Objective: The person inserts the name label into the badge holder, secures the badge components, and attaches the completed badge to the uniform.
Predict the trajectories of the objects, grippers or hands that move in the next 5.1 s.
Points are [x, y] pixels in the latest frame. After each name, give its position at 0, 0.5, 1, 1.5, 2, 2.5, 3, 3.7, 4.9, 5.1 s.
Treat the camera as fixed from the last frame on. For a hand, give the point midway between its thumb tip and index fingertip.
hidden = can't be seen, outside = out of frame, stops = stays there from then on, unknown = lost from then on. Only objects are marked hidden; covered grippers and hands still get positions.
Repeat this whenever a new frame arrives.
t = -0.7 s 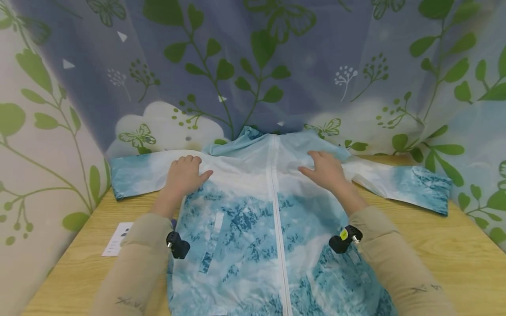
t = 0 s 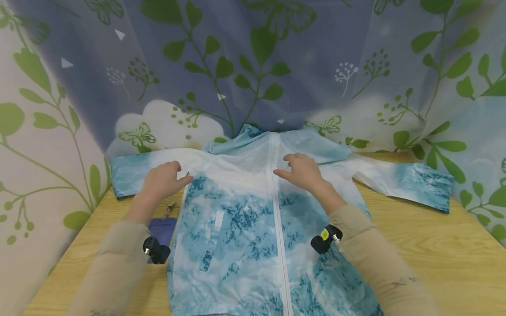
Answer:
left hand: [189, 174] [180, 182] [171, 193] [165, 206] [162, 214] [163, 217] [164, 221] [165, 223] stops
right hand: [278, 166] [261, 170] [246, 176] [234, 182] [226, 185] [222, 189] [215, 191] [212, 193] [192, 202] [192, 202]

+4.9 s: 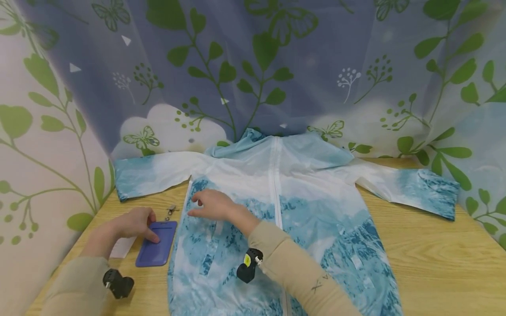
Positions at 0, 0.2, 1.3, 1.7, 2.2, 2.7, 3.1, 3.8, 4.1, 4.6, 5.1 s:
purple badge holder: [157, 243] [157, 243] [158, 222] [167, 213] [181, 206] [192, 203] [194, 202] [207, 199] [213, 199] [218, 199] [228, 195]
metal badge clip: [171, 212] [170, 211] [166, 198] [176, 190] [187, 180] [191, 178] [191, 178] hidden hidden hidden [228, 161]
left hand: [164, 228] [163, 228] [162, 197] [169, 190] [179, 186] [187, 182] [194, 183] [207, 180] [212, 180] [217, 178] [228, 174]
right hand: [193, 205] [194, 205] [182, 205] [186, 200] [196, 192] [203, 186] [205, 186] [216, 183] [222, 182] [226, 182] [236, 180]

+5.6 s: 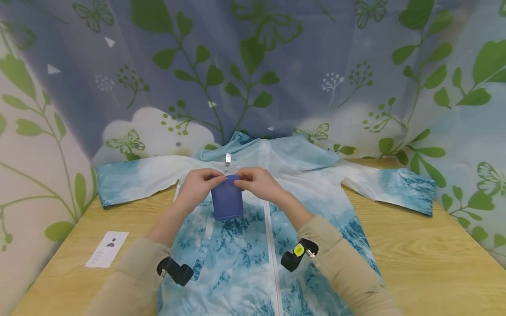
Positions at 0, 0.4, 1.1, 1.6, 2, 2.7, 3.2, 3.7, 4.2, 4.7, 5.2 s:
purple badge holder: [227, 197] [237, 197] [240, 193] [238, 193] [240, 191] [241, 187] [246, 190] [247, 188] [247, 189] [248, 190] [247, 194]
metal badge clip: [228, 162] [237, 163] [248, 170] [252, 178] [247, 180] [246, 178] [246, 179] [245, 176] hidden hidden hidden
left hand: [227, 176] [236, 176] [241, 176] [243, 177] [244, 179] [244, 178] [244, 178] [248, 176] stops
right hand: [235, 181] [244, 181] [253, 169] [258, 168] [249, 180] [247, 183] [248, 181] stops

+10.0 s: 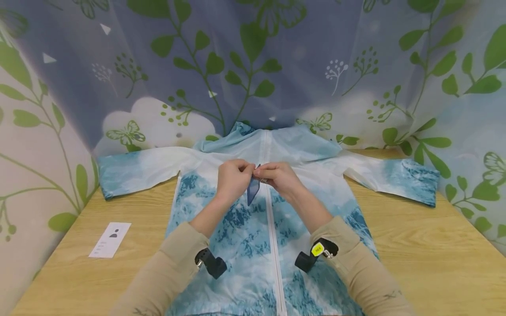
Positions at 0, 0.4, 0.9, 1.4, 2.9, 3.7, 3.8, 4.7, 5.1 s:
purple badge holder: [253, 187] [249, 188] [250, 188] [252, 187] [252, 187] [251, 189] [248, 189] [242, 184] [240, 183]
metal badge clip: hidden hidden [251, 173] [249, 172] [261, 183] [267, 186] stops
left hand: [255, 168] [253, 170] [252, 167] [251, 167] [247, 168] [250, 169] [250, 170] [248, 172] [241, 170]

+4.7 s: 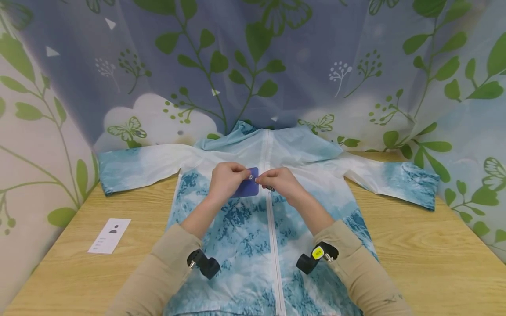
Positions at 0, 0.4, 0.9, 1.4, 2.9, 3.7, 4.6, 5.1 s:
metal badge clip: [269, 187] [270, 187] [274, 187] [278, 188] [268, 202] [256, 234] [237, 251] [236, 251]
left hand: [250, 171] [243, 169] [228, 169] [229, 177] [227, 169] [225, 170] [228, 173] [228, 173]
right hand: [257, 179] [259, 179] [263, 180] [265, 180] [258, 194] [244, 224] [231, 237] [237, 223]

